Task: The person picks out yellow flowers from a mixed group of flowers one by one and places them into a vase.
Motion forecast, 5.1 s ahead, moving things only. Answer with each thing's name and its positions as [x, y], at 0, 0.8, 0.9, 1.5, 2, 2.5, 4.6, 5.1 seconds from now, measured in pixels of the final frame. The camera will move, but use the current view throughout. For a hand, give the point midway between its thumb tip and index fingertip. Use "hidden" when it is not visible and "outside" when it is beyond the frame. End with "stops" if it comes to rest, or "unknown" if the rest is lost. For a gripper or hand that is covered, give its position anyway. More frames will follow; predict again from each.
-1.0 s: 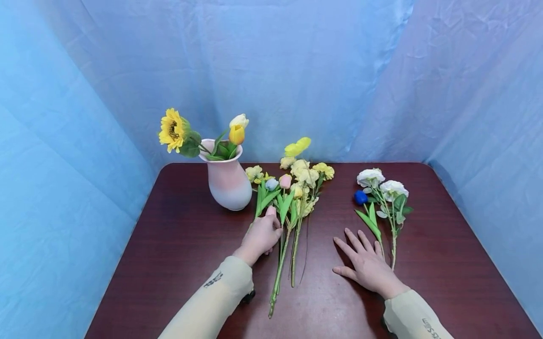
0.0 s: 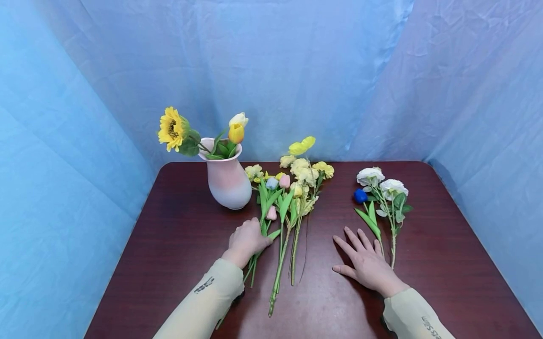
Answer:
yellow tulip: [265, 217] [265, 218] [265, 216] [270, 200] [274, 197] [279, 172] [272, 127] [273, 144]
pale blue tulip: [264, 205] [267, 205] [268, 201] [275, 192] [281, 203] stops
left hand: [267, 234] [261, 252] [260, 246] [265, 238] [269, 243] [280, 226] [229, 155] [230, 164]

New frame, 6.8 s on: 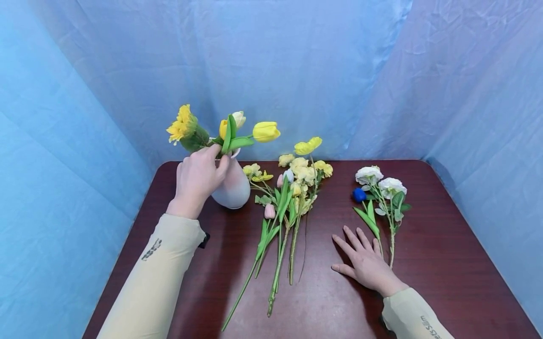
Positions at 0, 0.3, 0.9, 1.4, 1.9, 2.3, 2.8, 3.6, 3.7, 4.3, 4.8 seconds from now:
yellow tulip: [239, 140] [240, 145] [243, 151] stops
pale blue tulip: [282, 207] [282, 207] [282, 207] [282, 207] [282, 207] [273, 210] [249, 222] [253, 224] stops
pink tulip: [280, 190] [280, 190] [280, 190] [280, 190] [280, 190] [280, 190] [280, 190] [280, 190] [280, 190] [278, 207] [250, 218]
left hand: [224, 158] [230, 155] [228, 164] [258, 214] [269, 239] [262, 239] [244, 253] [274, 238] [277, 237] [274, 235] [245, 244]

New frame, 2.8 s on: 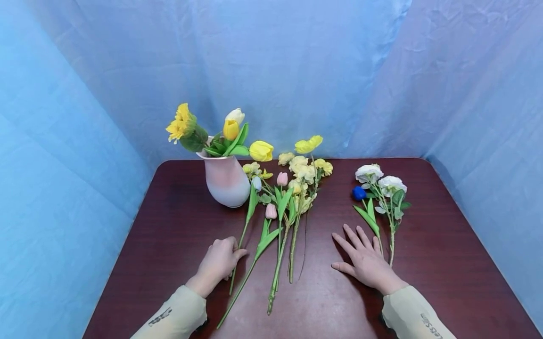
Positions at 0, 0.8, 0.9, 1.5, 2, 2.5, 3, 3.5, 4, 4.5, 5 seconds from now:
long branching yellow poppy stem: [288, 216] [288, 216] [288, 216] [288, 216] [288, 216] [288, 216] [288, 216] [288, 216] [289, 213] [302, 207] [308, 206]
pink tulip: [281, 210] [281, 210] [281, 210] [278, 206] [249, 217] [242, 227] stops
pale yellow rose spray: [301, 192] [301, 192] [301, 192] [301, 192] [301, 192] [301, 192] [301, 192] [301, 192] [301, 192] [308, 193] [317, 194]
pale yellow tulip: [292, 215] [292, 215] [292, 215] [292, 215] [292, 215] [292, 215] [292, 215] [292, 215] [292, 216] [301, 216] [310, 219]
yellow carnation: [321, 175] [321, 175] [321, 175] [321, 175] [321, 175] [321, 175] [321, 175] [321, 175] [321, 175] [328, 174] [333, 174]
left hand: [244, 252] [274, 237] [277, 236] [274, 234] [244, 243] [237, 248] [267, 244] [281, 248] [287, 238] [300, 235] [306, 232]

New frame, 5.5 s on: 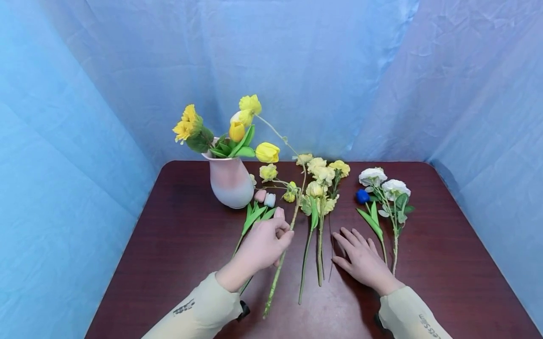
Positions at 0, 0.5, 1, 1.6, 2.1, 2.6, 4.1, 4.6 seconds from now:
long branching yellow poppy stem: [300, 202] [296, 204] [302, 205] [298, 199] [294, 202] [291, 206] [321, 198] [332, 194]
pale yellow rose spray: [321, 195] [317, 198] [321, 199] [325, 199] [328, 197] [340, 193] [335, 195] [335, 195]
pale yellow tulip: [313, 223] [313, 226] [314, 230] [315, 227] [321, 219] [336, 210] [326, 223] [326, 223]
yellow carnation: [339, 177] [339, 177] [342, 182] [348, 182] [350, 181] [356, 178] stops
left hand: [295, 233] [287, 246] [293, 244] [291, 232] [285, 237] [278, 243] [292, 228] [287, 216]
right hand: [334, 246] [335, 247] [336, 242] [307, 268] [312, 256] [324, 243] [329, 248] [345, 244]

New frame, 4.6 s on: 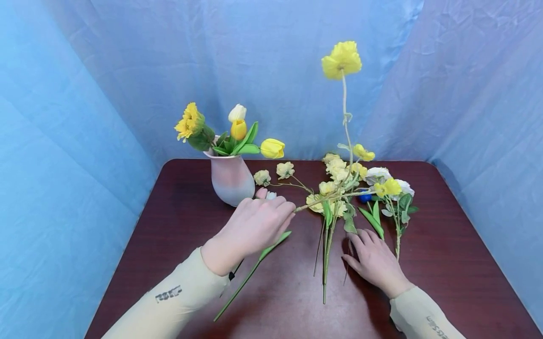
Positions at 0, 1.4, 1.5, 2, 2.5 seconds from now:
long branching yellow poppy stem: [333, 194] [330, 177] [328, 175] [302, 161] [278, 137]
left hand: [287, 215] [273, 170] [270, 170] [263, 161] [252, 148]

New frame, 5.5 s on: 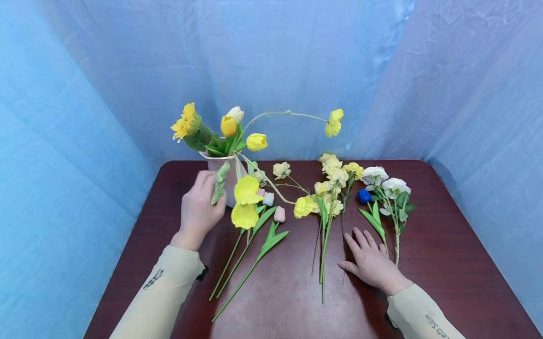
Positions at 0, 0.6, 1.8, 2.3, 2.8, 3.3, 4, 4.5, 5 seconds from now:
pale yellow rose spray: [333, 195] [333, 195] [333, 195] [327, 194] [328, 185] [333, 168] [342, 160] [377, 168] [368, 192]
pale yellow tulip: [323, 221] [323, 221] [323, 221] [315, 217] [310, 211] [312, 206] [290, 215] stops
left hand: [223, 183] [277, 221] [322, 250] [312, 233] [307, 227] [309, 226] [311, 224] [302, 215] [267, 209]

